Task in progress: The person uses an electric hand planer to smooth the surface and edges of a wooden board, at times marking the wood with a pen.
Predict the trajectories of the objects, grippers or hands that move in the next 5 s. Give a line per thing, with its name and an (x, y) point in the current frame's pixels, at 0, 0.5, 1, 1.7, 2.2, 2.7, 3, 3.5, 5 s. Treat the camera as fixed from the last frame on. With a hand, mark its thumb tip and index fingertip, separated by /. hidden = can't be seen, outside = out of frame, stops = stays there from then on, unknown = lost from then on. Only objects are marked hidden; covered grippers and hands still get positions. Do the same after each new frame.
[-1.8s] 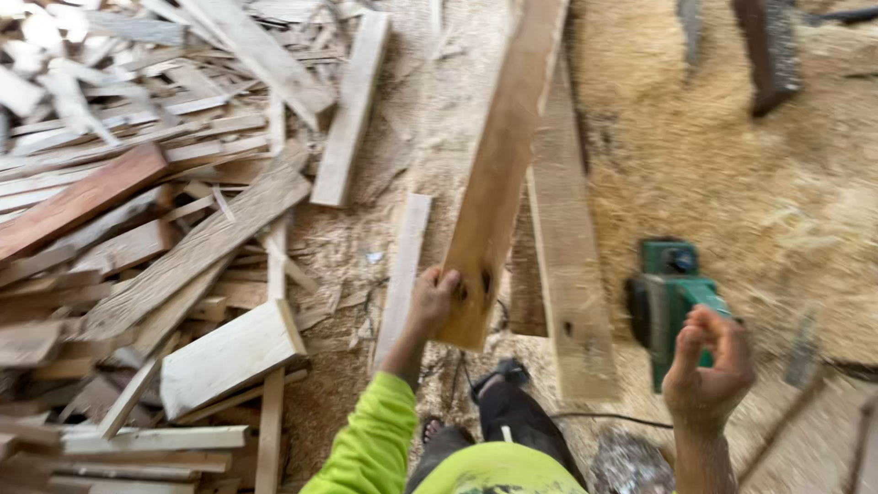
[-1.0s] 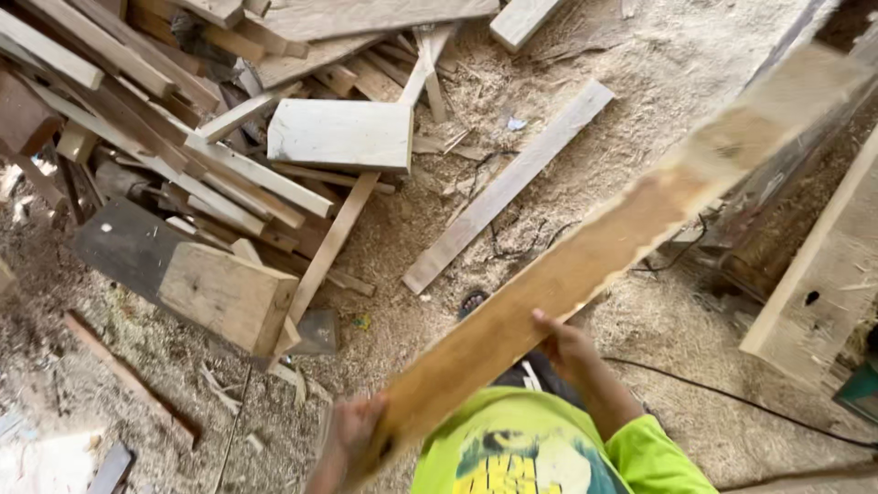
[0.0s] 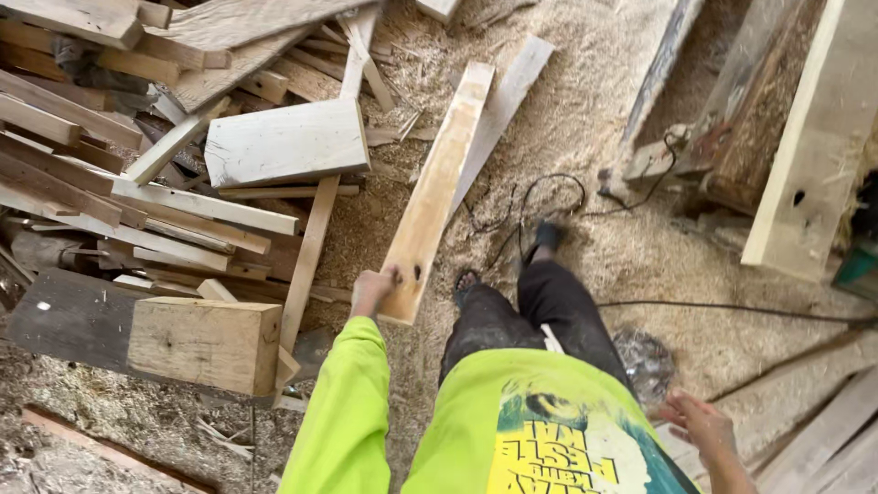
wide wooden board with dark knots: (820, 130) (820, 130) (820, 130) outside outside (816, 102) (785, 138) (790, 124) (803, 117)
green electric hand planer: (861, 258) (861, 258) outside (863, 276) (738, 419) (764, 423) (766, 374) (819, 180) (729, 279)
left hand: (397, 263)/(382, 282) (384, 298)/(385, 312) (451, 346)/(436, 360) (782, 246)/(748, 243) (766, 236)/(724, 209) (733, 222)/(708, 222) (709, 205)/(703, 217) (677, 178)/(714, 231) (654, 183)/(689, 235)
right hand: (662, 373)/(657, 376) (653, 384)/(648, 387) outside outside (800, 432)/(785, 434) (871, 458)/(818, 433) (858, 427)/(806, 401) outside (801, 305)/(760, 302)

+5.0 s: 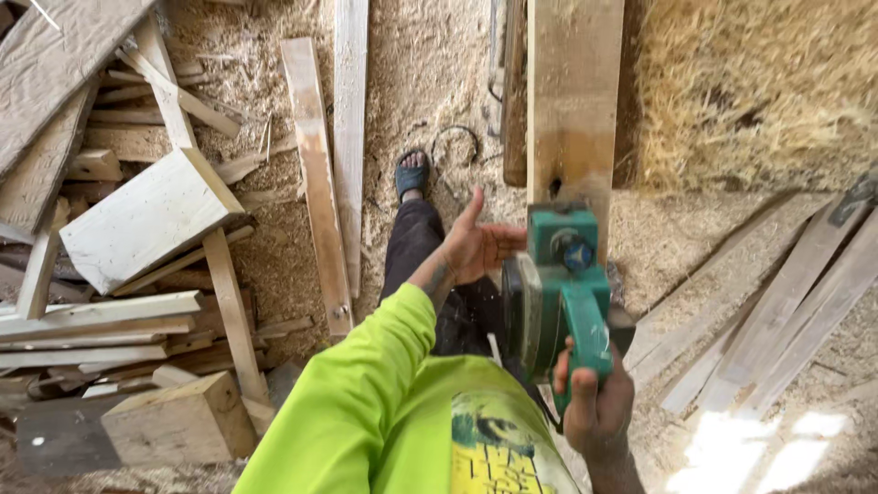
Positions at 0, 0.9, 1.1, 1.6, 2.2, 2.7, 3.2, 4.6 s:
wide wooden board with dark knots: (573, 89) (570, 105) (579, 105) (581, 64) (577, 82) outside (580, 124) outside
green electric hand planer: (560, 295) (607, 327) (614, 329) outside (610, 291) (629, 140) outside (590, 139)
left hand: (471, 188)/(525, 236) (517, 190)/(560, 217) (515, 195)/(552, 217) (519, 200)/(562, 228) (514, 194)/(550, 214) (522, 197)/(559, 218) (497, 199)/(539, 235) (496, 180)/(547, 227)
right hand: (587, 365)/(572, 339) (639, 381)/(614, 358) (636, 393)/(614, 365) outside (646, 349)/(616, 329) (681, 167)/(638, 173) outside (650, 126)/(638, 129)

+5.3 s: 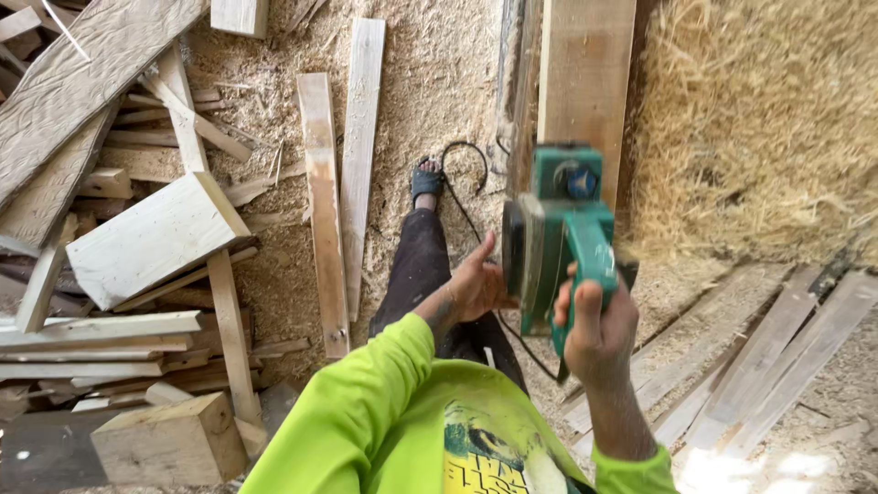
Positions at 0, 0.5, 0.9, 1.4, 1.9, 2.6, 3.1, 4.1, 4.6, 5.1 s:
wide wooden board with dark knots: (587, 89) outside stops
green electric hand planer: (562, 240) (580, 234) (594, 230) (584, 263) (561, 261) (577, 252) (561, 250) (518, 214) (490, 205) (496, 194)
left hand: (484, 232)/(533, 281) (500, 263)/(500, 295) (479, 227)/(492, 235) (568, 238)/(575, 253) (533, 231)/(553, 251) (568, 234)/(576, 252) (523, 204)/(550, 218) (443, 155)/(504, 180) (427, 145)/(481, 170) (434, 143)/(478, 166)

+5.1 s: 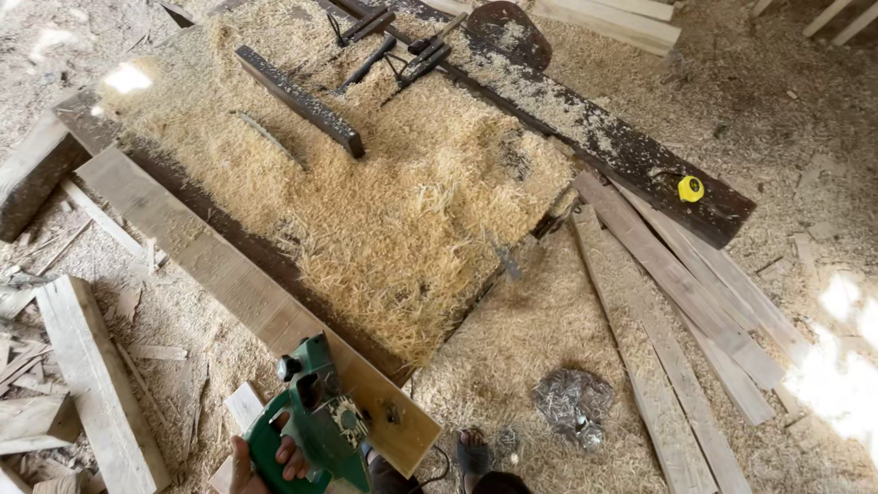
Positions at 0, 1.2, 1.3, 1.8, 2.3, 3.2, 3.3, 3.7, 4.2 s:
green electric hand planer: (310, 419) (317, 420) (319, 418) (312, 415) (341, 386) (457, 451) (443, 440) (274, 306) (275, 312)
slim black and silver pen: hidden (348, 354) (335, 360) (353, 350) hidden hidden hidden outside outside
left hand: (232, 439)/(285, 417) (241, 434)/(289, 421) (243, 434)/(291, 422) (241, 429)/(292, 405) (334, 404)/(336, 380) outside outside outside outside

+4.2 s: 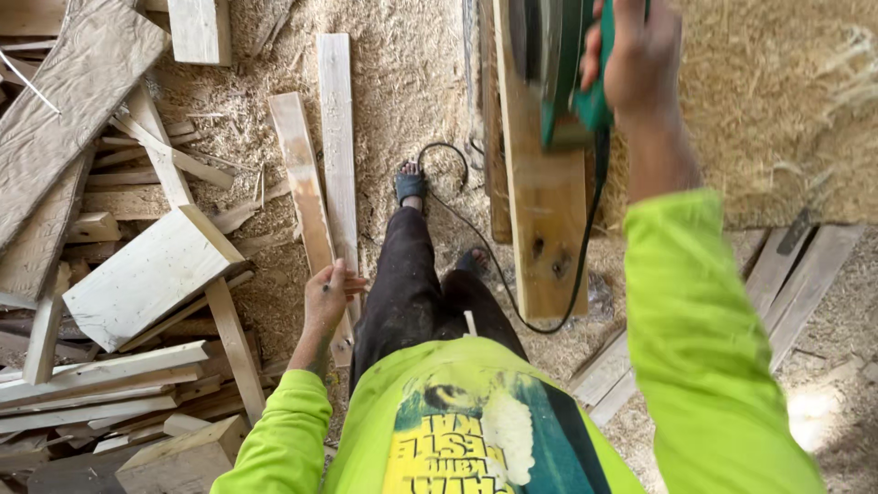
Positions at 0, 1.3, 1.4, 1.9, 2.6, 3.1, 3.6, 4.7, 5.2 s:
wide wooden board with dark knots: (545, 172) (545, 172) (545, 172) (545, 172) (545, 172) (545, 172) outside (615, 94) (613, 67)
green electric hand planer: (560, 62) (537, 22) (542, 95) (544, 319) outside (548, 252) (530, 303) (555, 182) (684, 153)
slim black and silver pen: (329, 285) (318, 295) (327, 301) (316, 270) (298, 218) (392, 115) outside (574, 23) (578, 27)
left hand: (341, 262)/(355, 275) (327, 271)/(342, 284) (336, 281)/(349, 295) (359, 309)/(365, 322) (305, 197)/(314, 200) (351, 99)/(355, 111) (473, 15)/outside (573, 55)/(573, 31) (577, 57)/(579, 31)
right hand: outside/(601, 27) outside (591, 65)/(562, 89) (574, 379)/(553, 354) outside (549, 303)/(532, 316) (542, 373)/(524, 337) (529, 191)/(500, 187) (679, 186)/(637, 177)

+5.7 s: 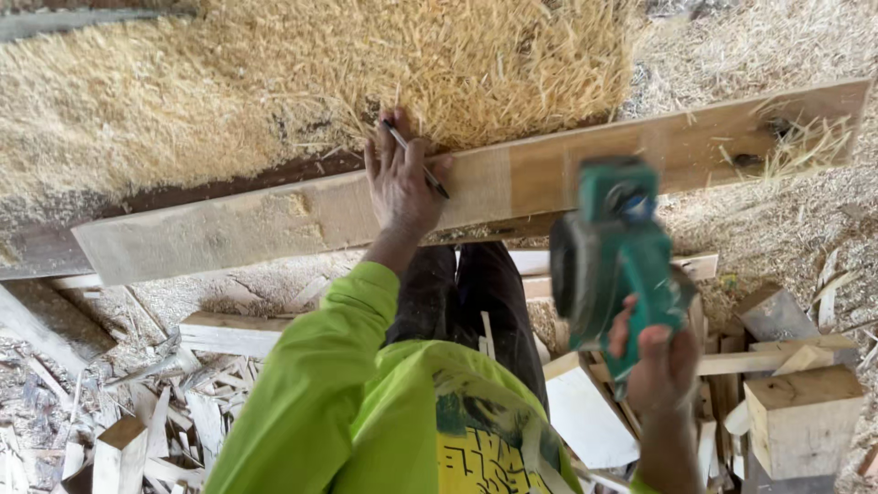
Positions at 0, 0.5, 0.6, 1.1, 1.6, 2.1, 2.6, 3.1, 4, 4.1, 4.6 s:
green electric hand planer: (617, 261) (583, 202) (583, 182) (733, 151) (675, 255) (711, 129) (646, 251) (668, 118) (588, 244) (579, 241) (558, 213)
left hand: (439, 153)/(415, 144) (448, 152)/(424, 145) (448, 152)/(425, 145) (447, 155)/(424, 148) (443, 149)/(418, 146) (440, 151)/(416, 149) (442, 151)/(417, 148) (441, 153)/(418, 148) (446, 151)/(423, 149) (445, 150)/(422, 149) (403, 161)/(390, 141)
right hand: (657, 323)/(629, 299) (616, 272)/(589, 248) (617, 244)/(590, 224) (825, 222)/(763, 200) (725, 329)/(680, 300) (769, 176)/(714, 168) (679, 323)/(645, 297) (709, 179)/(664, 180) (612, 303)/(587, 279) (595, 313)/(574, 287) (585, 270)/(562, 252)

